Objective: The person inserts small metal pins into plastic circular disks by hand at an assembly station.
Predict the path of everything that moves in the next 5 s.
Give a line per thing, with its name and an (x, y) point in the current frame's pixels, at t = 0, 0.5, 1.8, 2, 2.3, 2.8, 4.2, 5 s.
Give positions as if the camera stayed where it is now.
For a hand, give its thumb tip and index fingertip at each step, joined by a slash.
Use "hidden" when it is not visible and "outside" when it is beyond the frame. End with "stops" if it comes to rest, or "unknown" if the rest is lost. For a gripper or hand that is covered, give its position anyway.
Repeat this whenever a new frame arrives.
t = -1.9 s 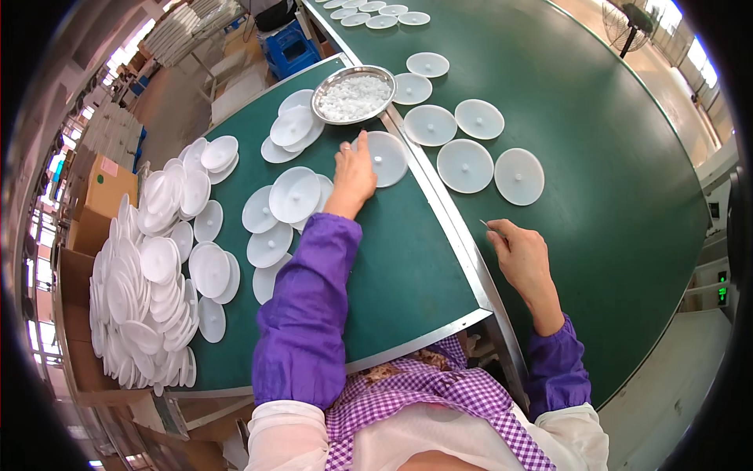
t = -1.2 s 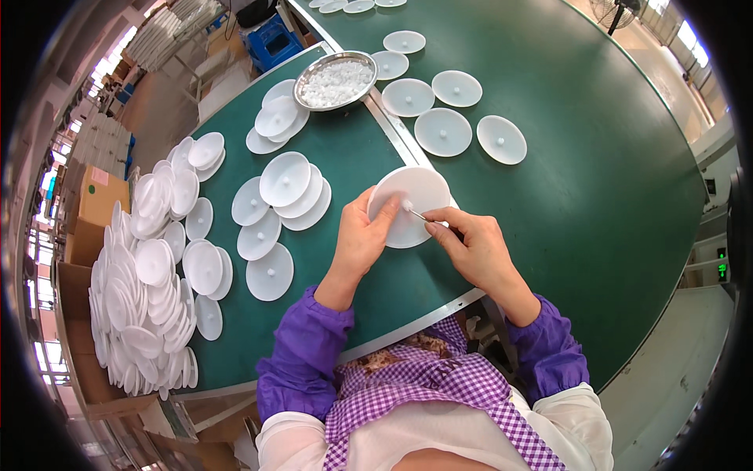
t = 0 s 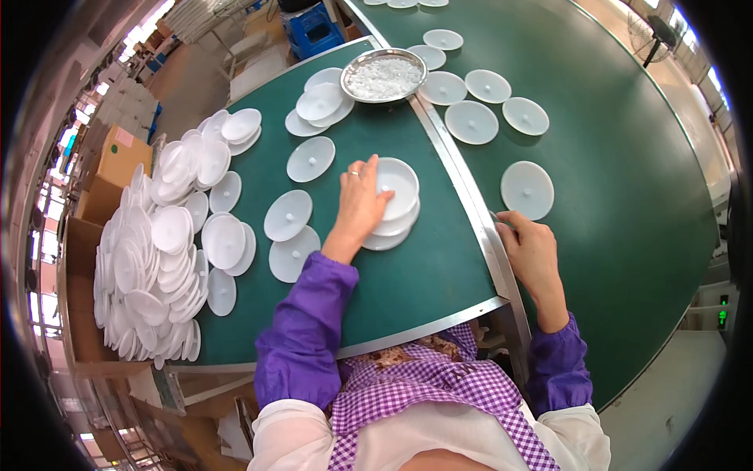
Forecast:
small metal hand tool: (497, 218) (458, 226) (507, 206) (456, 240) (441, 244) (455, 254) hidden hidden
white plastic disk: (392, 188) (415, 220) (528, 190) stops
white plastic disk: (398, 220) (418, 268) (423, 244) (421, 231) (423, 234) (457, 245) (509, 125) (509, 125)
white plastic disk: (386, 239) hidden (392, 209) (392, 209) (392, 209) (392, 209) (452, 247) (562, 176)
white plastic disk: (311, 159) (311, 159) (311, 159) (311, 159) (311, 159) (311, 159) (311, 159) (380, 174)
left hand: (384, 193)/(367, 156) (411, 221)/(400, 184) (405, 232)/(398, 216) (404, 215)/(402, 211) (405, 215)/(406, 212) (448, 235)/(447, 229) (443, 237)/(439, 231) (365, 176)/(352, 176)
right hand: (500, 226)/(501, 218) (459, 236)/(459, 227) (515, 220)/(516, 209) (466, 250)/(461, 238) (449, 254)/(444, 241) (461, 261)/(463, 258) (454, 264)/(459, 264) (477, 226)/(479, 216)

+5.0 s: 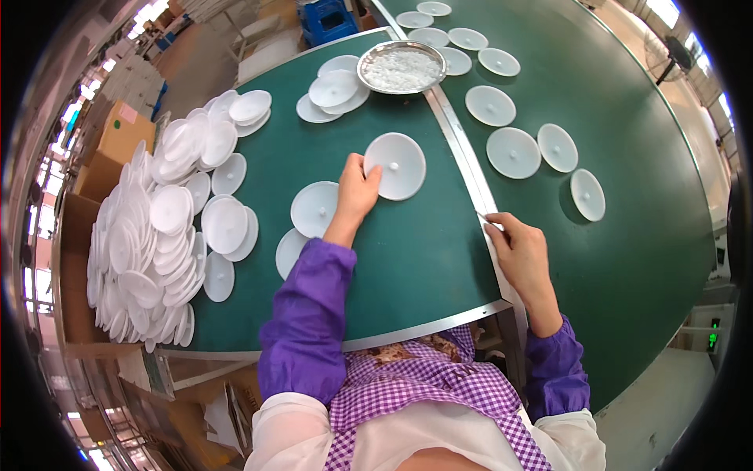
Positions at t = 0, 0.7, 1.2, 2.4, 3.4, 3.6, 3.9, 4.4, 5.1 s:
small metal hand tool: hidden (457, 233) hidden (421, 238) (514, 203) (439, 229) (394, 261) (415, 261) (492, 186)
white plastic disk: (394, 166) (449, 224) (476, 230) (526, 77) stops
white plastic disk: (315, 208) (315, 208) (315, 208) (392, 228) (527, 107) stops
white plastic disk: (292, 252) (292, 252) (292, 252) (292, 252) (323, 260) (344, 253) (361, 252) (399, 253) (498, 136)
left hand: (376, 167)/(363, 166) (438, 209)/(440, 202) (469, 223)/(466, 216) (388, 204)/(388, 204) (331, 241)/(314, 221) (347, 230)/(342, 226) (356, 222)/(357, 226) (405, 237)/(402, 237) (451, 227)/(449, 215)
right hand: (489, 228)/(490, 218) (457, 241)/(459, 236) (483, 251)/(484, 248) (427, 247)/(424, 235) (521, 211)/(520, 203) (448, 241)/(442, 228) (400, 269)/(395, 254) (419, 265)/(421, 262) (493, 197)/(496, 194)

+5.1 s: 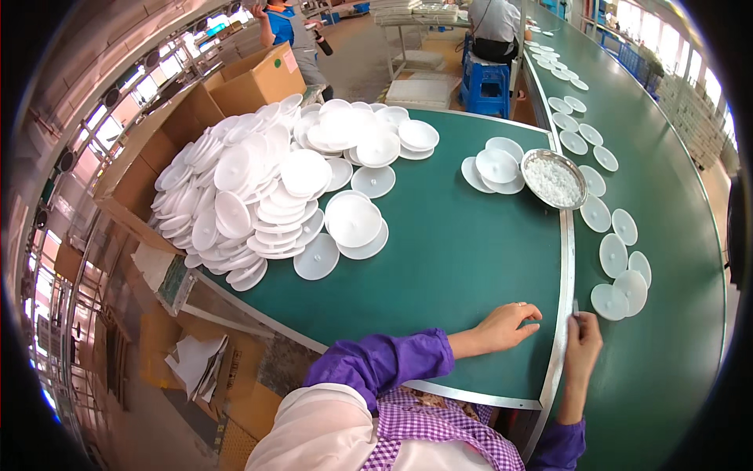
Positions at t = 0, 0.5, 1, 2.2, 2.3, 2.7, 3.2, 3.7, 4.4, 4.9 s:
small metal hand tool: (576, 310) (513, 269) (506, 275) (515, 271) (515, 270) (521, 270) hidden hidden hidden (537, 283)
white plastic disk: (505, 146) (505, 146) (503, 151) (488, 232) (490, 232) (494, 233) (496, 233) (496, 234) (492, 234) (478, 235)
white plastic disk: (497, 165) (497, 165) (494, 174) (517, 254) (518, 254) (521, 253) (522, 254) (522, 255) (525, 255) (525, 246)
white plastic disk: (509, 185) (509, 185) (506, 194) (544, 268) stops
white plastic disk: (473, 175) (477, 184) (480, 191) (504, 286) stops
left hand: (535, 326)/(536, 316) (482, 169)/(478, 160) (486, 147)/(473, 145) (478, 251)/(479, 241) (478, 252)/(477, 244) (482, 250)/(478, 248) (487, 250)/(479, 249) (486, 250)/(479, 248) (480, 242)/(475, 245) (457, 233)/(460, 228)
right hand: (574, 318)/(576, 317) (510, 274)/(517, 280) (503, 280)/(513, 288) (513, 277)/(518, 278) (512, 278)/(516, 279) (516, 277)/(519, 278) (515, 278)/(520, 279) (514, 279)/(519, 280) (514, 279)/(519, 280) (529, 295)/(533, 285)

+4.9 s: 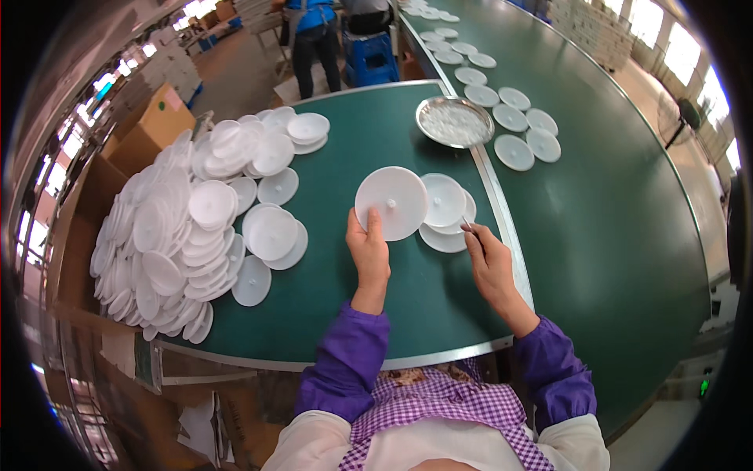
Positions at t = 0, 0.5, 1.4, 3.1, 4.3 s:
small metal hand tool: (469, 227) (457, 260) hidden hidden hidden
white plastic disk: (391, 204) (424, 240) (563, 228) (538, 142) (538, 142)
white plastic disk: (441, 199) (441, 199) (439, 204) (523, 266) (565, 184)
white plastic disk: (464, 214) (464, 214) (464, 214) (464, 214) (506, 247)
left hand: (370, 209)/(372, 203) (414, 232)/(417, 225) (434, 196)/(413, 177) (513, 264)/(507, 253) (489, 245)/(489, 237)
right hand: (466, 241)/(466, 230) (457, 268)/(453, 253) (567, 260)/(567, 254) (525, 290)/(526, 279) (496, 266)/(496, 257)

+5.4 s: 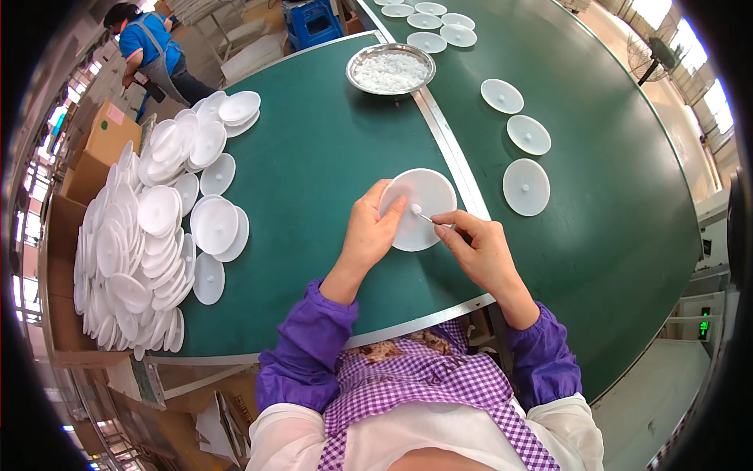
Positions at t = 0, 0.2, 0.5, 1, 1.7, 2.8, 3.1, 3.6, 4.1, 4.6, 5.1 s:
small metal hand tool: (434, 223) (435, 225) (438, 225) (437, 142) (431, 69) hidden hidden (426, 73) stops
white plastic disk: (418, 210) (419, 211) (419, 214) (469, 221) (464, 131) stops
white plastic disk: (215, 225) (215, 225) (215, 225) (215, 225) (215, 225) (215, 225) (215, 225) (215, 225) (251, 217) (348, 230) (344, 237)
white plastic disk: hidden hidden hidden hidden hidden (199, 216) (199, 216) (199, 216) (246, 210) (319, 203) (309, 210)
white plastic disk: hidden hidden hidden hidden hidden (194, 209) (194, 209) (194, 209) (232, 204) (306, 195) (283, 217)
white plastic disk: (239, 240) (239, 240) (239, 240) (239, 240) (239, 240) (239, 240) (239, 240) (239, 240) (239, 240) (349, 269) (366, 270)
left hand: (404, 197)/(408, 190) (406, 200)/(409, 192) (406, 202)/(411, 193) (457, 230)/(453, 209) (359, 232)/(358, 219) (366, 220)/(367, 219) (370, 216)/(372, 215) (265, 198)/(261, 194) (241, 203)/(222, 196) (339, 205)/(316, 196) (343, 227)/(321, 224)
right hand: (441, 231)/(438, 220) (440, 233)/(437, 224) (443, 233)/(440, 223) (477, 233)/(475, 227) (436, 74)/(442, 71) (396, 56)/(407, 55) (419, 35)/(425, 45) (388, 90)/(383, 93) (372, 175)/(369, 187) (413, 189)/(405, 203) (416, 203)/(414, 208)

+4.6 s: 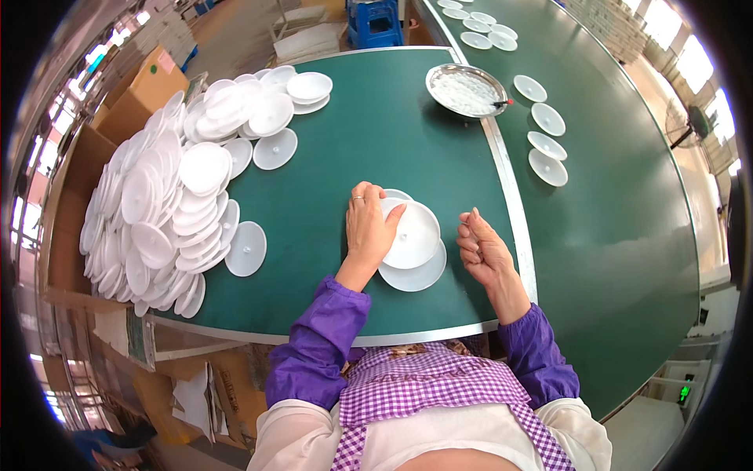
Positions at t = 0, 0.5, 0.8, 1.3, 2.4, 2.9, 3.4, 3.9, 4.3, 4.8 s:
white plastic disk: (409, 234) (406, 239) (408, 240) (402, 242) (420, 232) (463, 189) stops
white plastic disk: (393, 203) (388, 207) (390, 209) (391, 208) (391, 208) (414, 220) (427, 182) (438, 146) stops
white plastic disk: (397, 193) (400, 210) (400, 210) (400, 210) (400, 210) (400, 210) (400, 210) (400, 210) (426, 225) (429, 230)
white plastic disk: (416, 271) (444, 275) stops
left hand: (400, 208)/(380, 194) (400, 229)/(380, 222) (396, 231)/(376, 210) (385, 214)/(377, 212) (395, 216)/(387, 211) (385, 212)/(378, 204) (394, 163)/(385, 156) (354, 202)/(337, 198) (376, 208)/(368, 210) (404, 208)/(400, 203)
right hand: (475, 210)/(465, 221) (472, 223)/(468, 227) (481, 222)/(475, 223) (473, 228)/(471, 233) (411, 229)/(418, 228) (459, 195)/(454, 193) (468, 197)/(468, 203) (454, 210)/(454, 213) (403, 223)/(411, 225) (418, 222)/(434, 225)

